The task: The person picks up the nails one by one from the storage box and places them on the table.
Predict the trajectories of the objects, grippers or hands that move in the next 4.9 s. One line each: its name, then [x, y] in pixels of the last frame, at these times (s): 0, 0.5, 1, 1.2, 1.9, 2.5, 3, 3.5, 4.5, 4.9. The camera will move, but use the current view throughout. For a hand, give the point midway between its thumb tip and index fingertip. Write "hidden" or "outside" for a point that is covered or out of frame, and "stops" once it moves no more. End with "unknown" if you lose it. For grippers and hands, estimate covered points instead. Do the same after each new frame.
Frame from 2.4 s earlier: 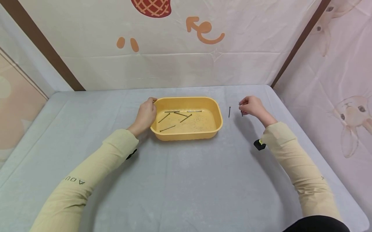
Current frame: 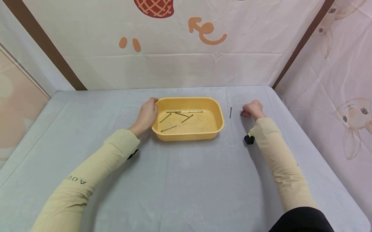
right hand: [239, 109] [237, 107] [231, 104] [228, 103] [219, 99] [209, 99] [199, 101] [191, 104] [188, 109] [185, 105]

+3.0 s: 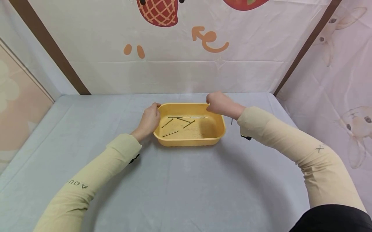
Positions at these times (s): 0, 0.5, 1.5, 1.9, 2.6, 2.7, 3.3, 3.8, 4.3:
right hand: [201, 107] [193, 109] [190, 115] [187, 111] [186, 112] [186, 112] [185, 113] [185, 116] [184, 117]

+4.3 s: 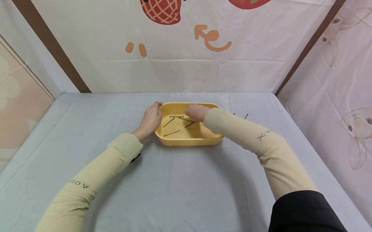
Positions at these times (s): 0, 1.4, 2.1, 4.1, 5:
right hand: [185, 116] [188, 115] [190, 110] [203, 108] [207, 109]

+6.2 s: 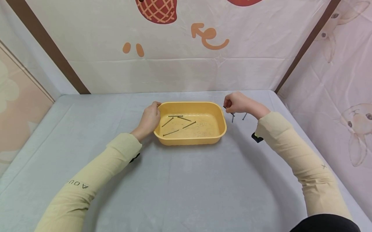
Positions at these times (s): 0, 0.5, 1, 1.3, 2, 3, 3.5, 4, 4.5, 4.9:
dark metal nail: [229, 111] [232, 117] [235, 120] [237, 123] [239, 130] [240, 134] stops
right hand: [218, 110] [222, 114] [225, 118] [227, 121] [229, 127] [231, 131] [231, 127] [227, 120] [222, 118] [216, 115]

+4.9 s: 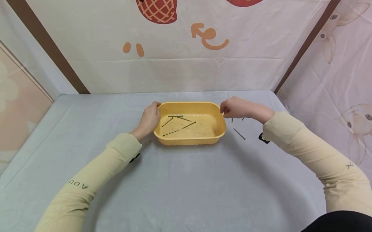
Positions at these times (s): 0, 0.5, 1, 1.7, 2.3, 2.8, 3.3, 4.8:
right hand: [215, 115] [208, 114] [201, 117] [194, 118] [189, 120] [185, 120] [182, 118] [179, 121]

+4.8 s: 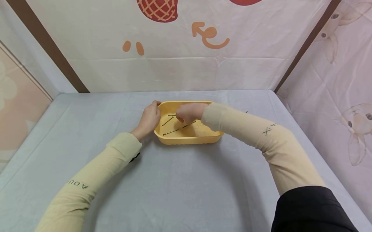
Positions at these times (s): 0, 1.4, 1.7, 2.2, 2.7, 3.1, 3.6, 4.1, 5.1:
dark metal nail: [189, 125] [188, 126] [189, 124] [190, 122] [191, 119] [193, 116] [196, 114] [201, 113] [207, 108]
right hand: [179, 121] [181, 122] [182, 121] [183, 118] [186, 114] [188, 113] [191, 112] [194, 112] [199, 110]

